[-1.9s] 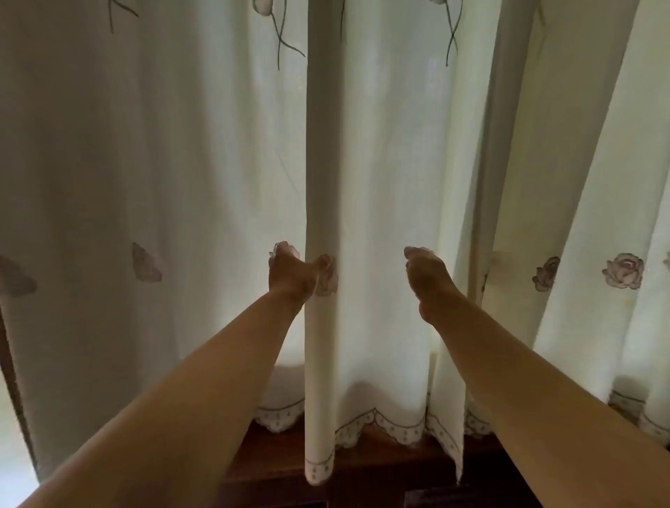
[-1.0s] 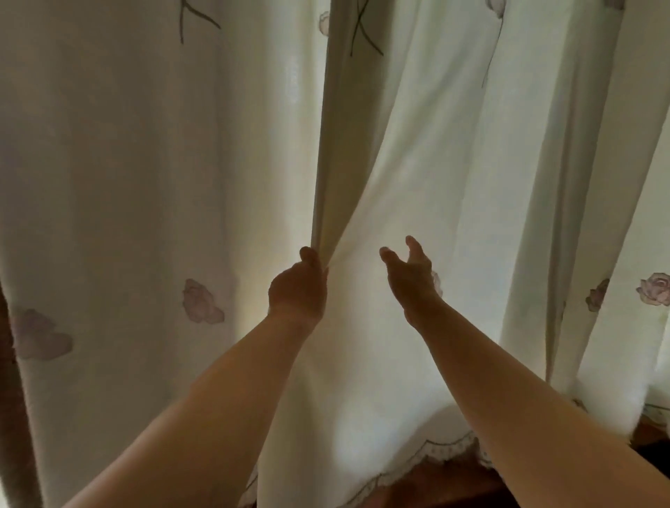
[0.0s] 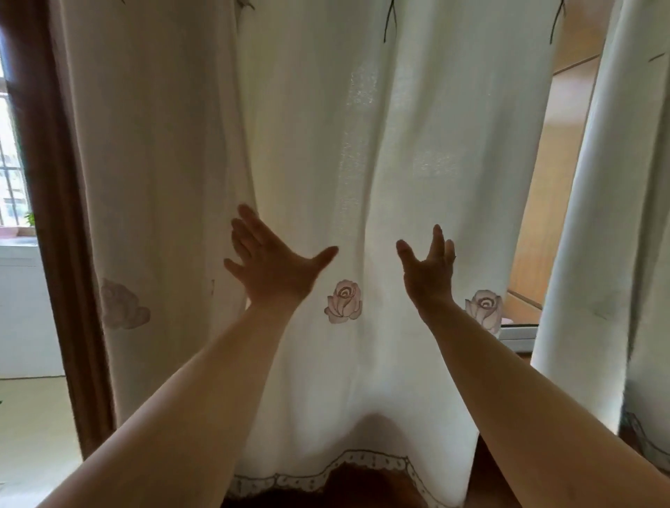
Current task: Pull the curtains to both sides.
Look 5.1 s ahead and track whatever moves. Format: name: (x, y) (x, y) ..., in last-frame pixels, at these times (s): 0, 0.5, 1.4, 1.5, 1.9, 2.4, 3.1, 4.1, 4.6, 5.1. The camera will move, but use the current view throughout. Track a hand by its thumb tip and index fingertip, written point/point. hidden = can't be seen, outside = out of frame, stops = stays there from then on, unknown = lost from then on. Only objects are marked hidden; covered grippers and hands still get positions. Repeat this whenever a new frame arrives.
cream rose-patterned curtain: (293, 246) (326, 235) (151, 235) (127, 239) (99, 235) (132, 244) (132, 244) hidden hidden hidden
cream rose-patterned curtain: (618, 241) (618, 241) (618, 241) (618, 241) (618, 241) (618, 241) (618, 241) outside outside outside
left hand: (335, 248)/(241, 212) (308, 249)/(310, 245) (68, 249)/(69, 250) (29, 253)/(32, 252) (90, 235)/(12, 197) (330, 227)/(307, 181) (597, 257)/(540, 222) outside/(640, 252) outside outside
right hand: (398, 241)/(436, 224) (446, 209)/(480, 218) (210, 236)/(214, 236) (186, 239)/(188, 241) (175, 253)/(209, 237) (372, 240)/(395, 225) outside outside outside outside

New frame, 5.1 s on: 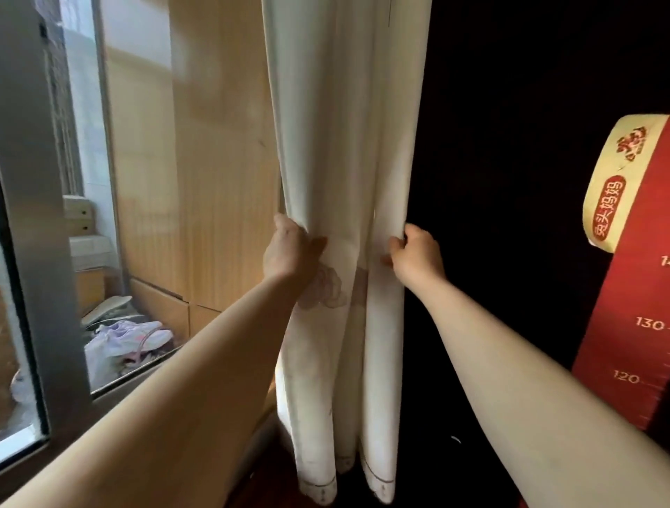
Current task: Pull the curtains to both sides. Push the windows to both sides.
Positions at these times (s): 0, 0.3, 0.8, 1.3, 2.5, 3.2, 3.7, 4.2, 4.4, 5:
cream rose-patterned curtain: (345, 230) (332, 220) (331, 203) (354, 192) (374, 177) (368, 181) (384, 185) (367, 261) stops
left hand: (323, 237)/(286, 227) (303, 221)/(287, 225) (301, 215)/(297, 220) (330, 222)/(325, 227) (340, 240)/(337, 234) (331, 243)/(323, 248) (325, 233)/(309, 222) (289, 218)/(281, 206) (250, 219)/(245, 207) outside
right hand: (394, 235)/(387, 238) (365, 229)/(371, 245) (354, 222)/(344, 226) (348, 207)/(378, 206) (357, 191)/(355, 178) (348, 203)/(358, 171) (343, 200)/(360, 176) (315, 204)/(317, 196) (283, 208)/(286, 201) (72, 247)/(78, 229)

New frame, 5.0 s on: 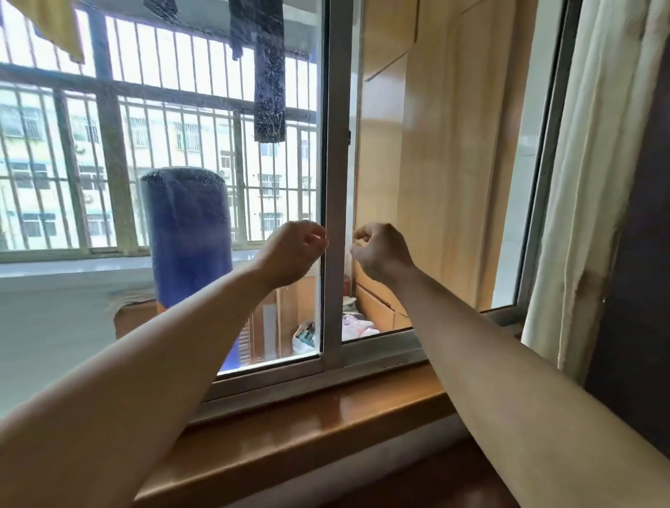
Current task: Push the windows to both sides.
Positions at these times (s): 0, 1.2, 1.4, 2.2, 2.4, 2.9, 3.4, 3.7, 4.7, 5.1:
metal-framed sliding window pane: (157, 178) (157, 178) (157, 178) (157, 178) (157, 178) (170, 173) (198, 175) (204, 175) (171, 157) (166, 165)
left hand: (324, 239)/(326, 236) (332, 181)/(328, 155) (333, 180)/(323, 154) (316, 252)/(328, 247) (319, 260)/(325, 250) (315, 259)/(327, 260) (342, 264)/(357, 261) (332, 259)/(335, 241) (222, 267)/(197, 194) (230, 269)/(205, 196)
right hand: (354, 243)/(355, 235) (361, 166)/(346, 143) (362, 171)/(343, 147) (355, 221)/(347, 196) (352, 234)/(325, 197) (361, 225)/(322, 199) (382, 220)/(348, 197) (380, 221)/(354, 192) (265, 251)/(237, 191) (262, 262)/(247, 194)

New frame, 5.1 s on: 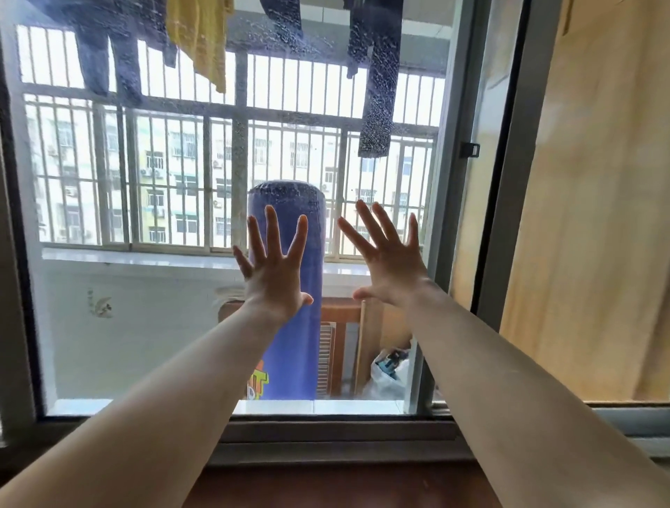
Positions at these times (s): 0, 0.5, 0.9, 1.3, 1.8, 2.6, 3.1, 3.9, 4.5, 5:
metal-framed sliding window pane: (267, 178) (300, 181) (348, 182) (335, 177) (281, 176) (278, 178) (313, 176) (402, 177) (458, 176) (507, 183)
left hand: (317, 298)/(301, 213) (355, 297)/(345, 218) (377, 291)/(374, 223) (200, 243)/(196, 230) (91, 264)/(98, 244) (94, 267)/(99, 243) (134, 273)/(133, 246) (216, 278)/(215, 253) (276, 282)/(275, 256) (322, 284)/(324, 260)
right hand: (353, 294)/(347, 214) (392, 297)/(394, 217) (435, 287)/(433, 219) (285, 296)/(278, 230) (147, 256)/(123, 214) (99, 227)/(66, 200) (137, 222)/(103, 204) (234, 224)/(183, 203) (294, 226)/(248, 210) (343, 227)/(299, 214)

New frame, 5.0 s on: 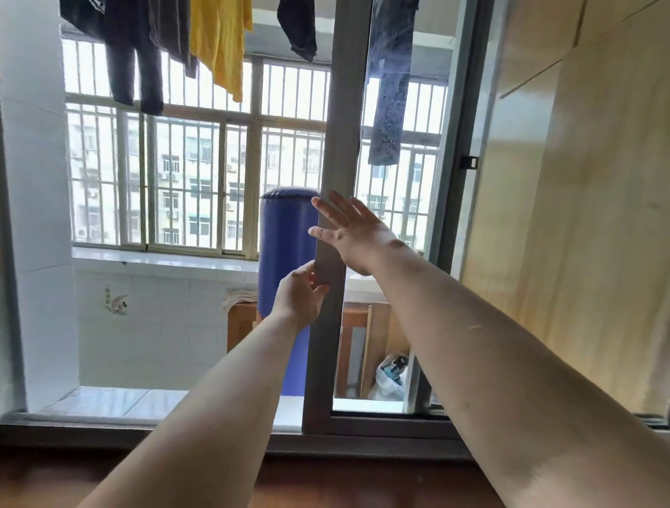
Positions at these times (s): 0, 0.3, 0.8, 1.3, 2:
metal-framed sliding window pane: (502, 194) (530, 199) (576, 200) (610, 202) (609, 205)
left hand: (327, 285)/(330, 262) (350, 286)/(354, 268) (396, 288)/(390, 270) (426, 290)/(416, 272) (422, 295)/(411, 278)
right hand: (348, 232)/(307, 219) (375, 234)/(333, 220) (417, 237)/(379, 225) (449, 241)/(411, 228) (455, 249)/(410, 227)

